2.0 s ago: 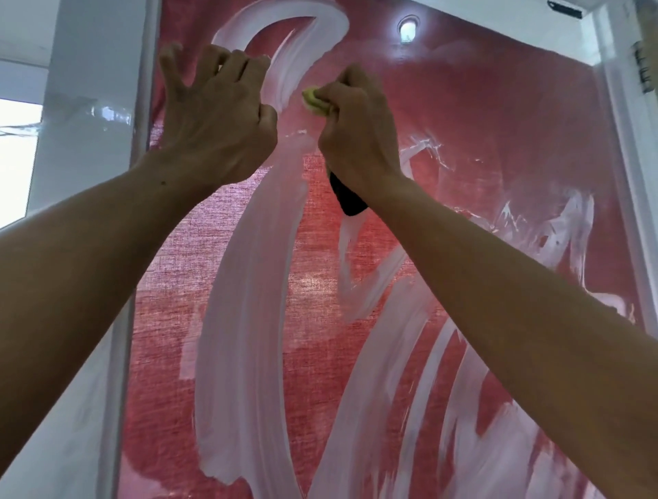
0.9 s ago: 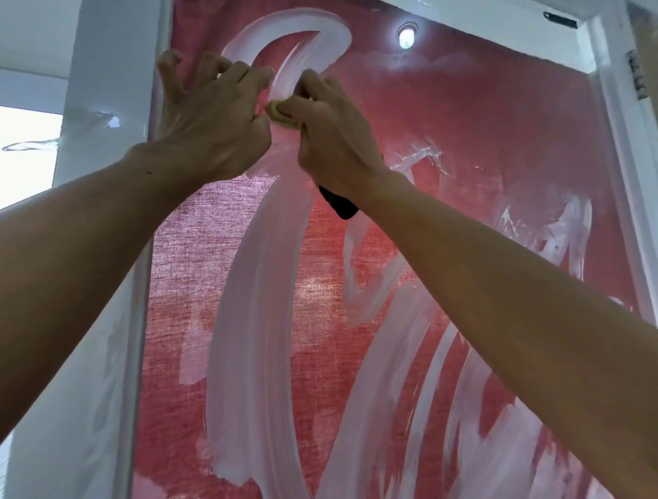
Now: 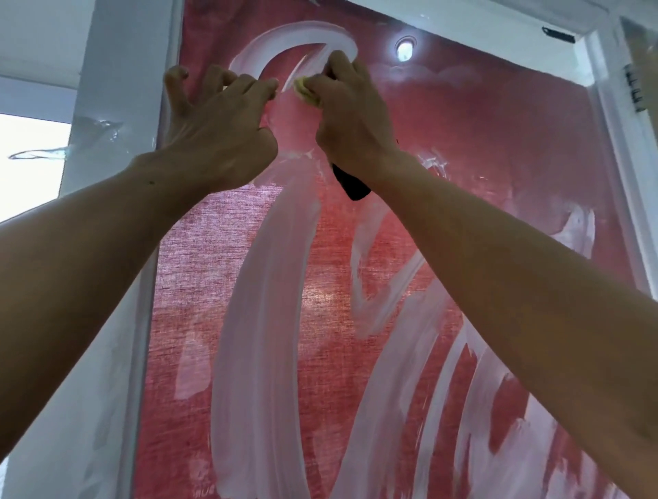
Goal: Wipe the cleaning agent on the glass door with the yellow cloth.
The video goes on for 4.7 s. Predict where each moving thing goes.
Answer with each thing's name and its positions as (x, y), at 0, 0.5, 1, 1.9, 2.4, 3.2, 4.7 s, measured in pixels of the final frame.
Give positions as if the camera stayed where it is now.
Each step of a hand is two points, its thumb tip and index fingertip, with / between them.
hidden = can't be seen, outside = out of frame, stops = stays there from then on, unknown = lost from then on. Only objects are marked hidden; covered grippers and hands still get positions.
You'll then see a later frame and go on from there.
yellow cloth with black trim: (306, 91) (311, 70) (314, 66) (368, 51) (362, 53) (334, 52) (346, 26)
left hand: (258, 132)/(273, 84) (264, 137)/(272, 88) (271, 141)/(272, 91) (283, 133)/(272, 96) (282, 133)/(274, 92) (286, 136)/(273, 100) (285, 137)/(274, 98)
right hand: (340, 107)/(319, 97) (332, 80)/(312, 86) (337, 83)/(324, 92) (380, 64)/(374, 58) (375, 61)/(365, 62) (348, 65)/(341, 76) (363, 33)/(357, 46)

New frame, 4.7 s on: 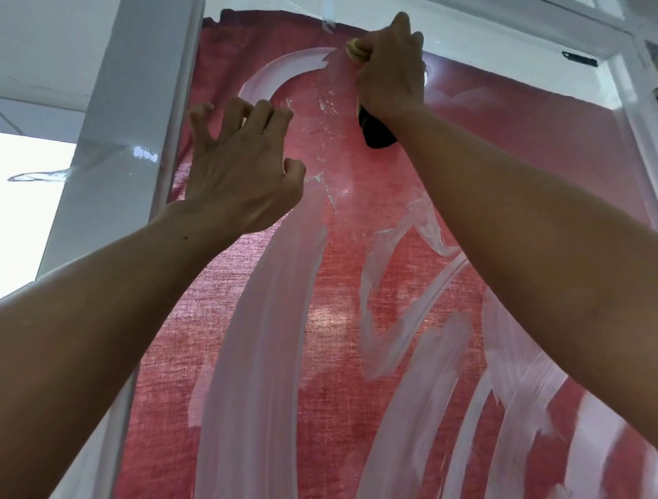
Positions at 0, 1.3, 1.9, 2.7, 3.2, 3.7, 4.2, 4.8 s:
yellow cloth with black trim: (358, 51) (310, 53) (293, 57) (262, 112) (238, 117) (233, 134) (238, 193) (258, 173)
left hand: (290, 160)/(282, 121) (250, 124)/(245, 113) (194, 103)/(195, 110) (204, 130)/(185, 97) (204, 132)/(184, 95) (201, 135)/(184, 96) (197, 138)/(182, 98) (195, 137)/(178, 98)
right hand: (375, 58)/(369, 70) (323, 63)/(321, 77) (308, 72)/(290, 63) (273, 105)/(260, 109) (237, 109)/(235, 123) (232, 123)/(226, 138) (255, 181)/(230, 188) (269, 174)/(259, 171)

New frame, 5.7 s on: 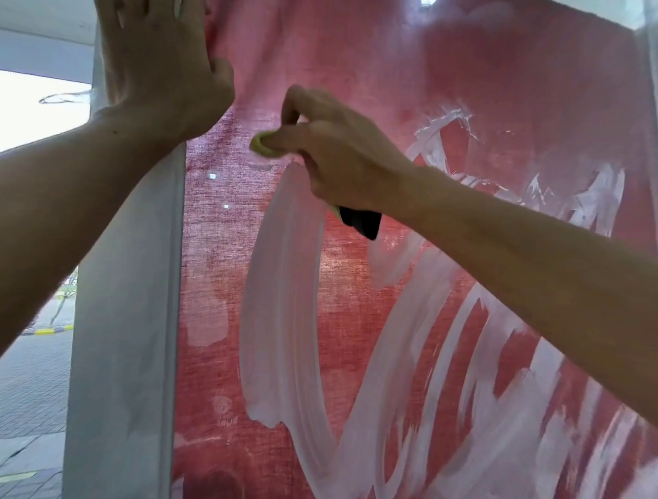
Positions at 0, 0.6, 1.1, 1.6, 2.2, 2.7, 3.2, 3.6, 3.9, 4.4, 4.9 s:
yellow cloth with black trim: (267, 145) (254, 181) (427, 173) (470, 193) (507, 205) (560, 138) (641, 119) (637, 86) (611, 61) (542, 34) (493, 19)
left hand: (211, 56)/(187, 11) (211, 51)/(193, 12) (385, 134)/(389, 147) (434, 167)/(454, 161) (495, 161)/(510, 169) (545, 125)/(557, 109) (557, 115)/(552, 121) (552, 59)/(522, 70) (531, 79)/(501, 73) (506, 63)/(478, 63) (441, 54)/(418, 42)
right hand: (299, 146)/(273, 142) (295, 172)/(268, 181) (427, 138)/(422, 121) (503, 174)/(491, 145) (520, 189)/(551, 157) (575, 120)/(553, 123) (640, 110)/outside (645, 72)/(653, 71) (628, 50)/(645, 46) (550, 23)/(535, 24) (501, 9)/(489, 16)

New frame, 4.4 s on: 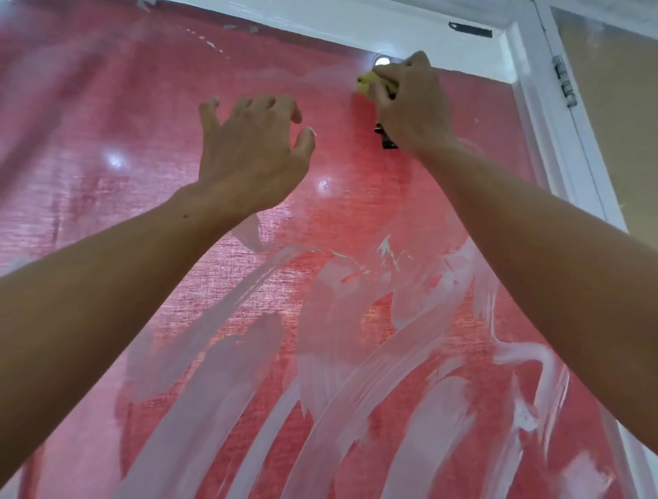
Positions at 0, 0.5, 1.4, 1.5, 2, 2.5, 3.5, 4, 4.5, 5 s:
yellow cloth with black trim: (376, 91) (316, 80) (350, 135) (384, 150) (423, 158) (382, 182) (447, 166) (494, 189) (491, 123) (465, 127)
left hand: (306, 121)/(295, 122) (232, 115)/(222, 105) (202, 121)/(196, 111) (204, 126)/(199, 117) (300, 132)/(306, 141) (363, 167)/(363, 166) (392, 206)/(414, 181) (412, 193)/(421, 179) (346, 141)/(341, 131) (314, 145)/(309, 137)
right hand: (376, 80)/(372, 82) (315, 70)/(317, 77) (341, 125)/(345, 127) (377, 142)/(379, 144) (425, 124)/(416, 120) (397, 138)/(384, 132) (432, 165)/(425, 163) (532, 159)/(527, 156) (501, 123)/(517, 116) (472, 120)/(460, 126)

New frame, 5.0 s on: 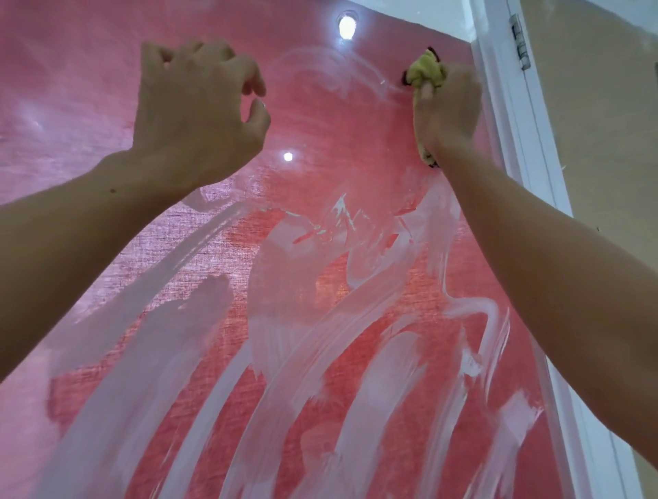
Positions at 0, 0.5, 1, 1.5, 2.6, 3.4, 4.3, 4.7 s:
yellow cloth with black trim: (424, 82) (431, 79) (410, 75) (360, 71) (298, 10) (305, 105) (109, 18) outside
left hand: (258, 88)/(255, 81) (199, 81)/(180, 56) (195, 65)/(172, 52) (188, 59)/(164, 54) (182, 80)/(172, 65) (147, 55)/(158, 43) outside outside
right hand: (430, 74)/(418, 82) (443, 74)/(432, 83) (420, 72)/(405, 83) (371, 76)/(358, 84) (310, 5)/(308, 9) (310, 106)/(316, 101) (127, 37)/(134, 39) outside

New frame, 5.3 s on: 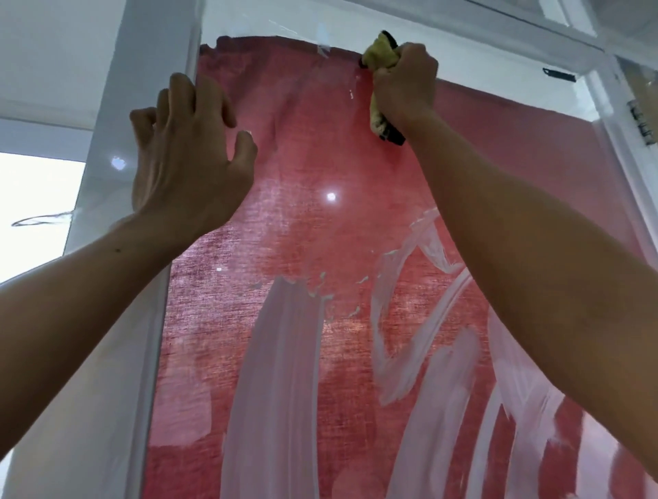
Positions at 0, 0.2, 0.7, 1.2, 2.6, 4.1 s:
yellow cloth with black trim: (380, 64) (315, 79) (346, 57) (332, 77) (293, 71) (378, 107)
left hand: (237, 133)/(222, 121) (229, 128)/(212, 115) (229, 131)/(212, 123) (230, 133)/(216, 134) (192, 126)/(193, 116) (192, 119)/(195, 115)
right hand: (387, 74)/(383, 72) (323, 92)/(322, 97) (366, 61)/(363, 48) (342, 93)/(338, 96) (298, 83)/(298, 77) (395, 114)/(397, 106)

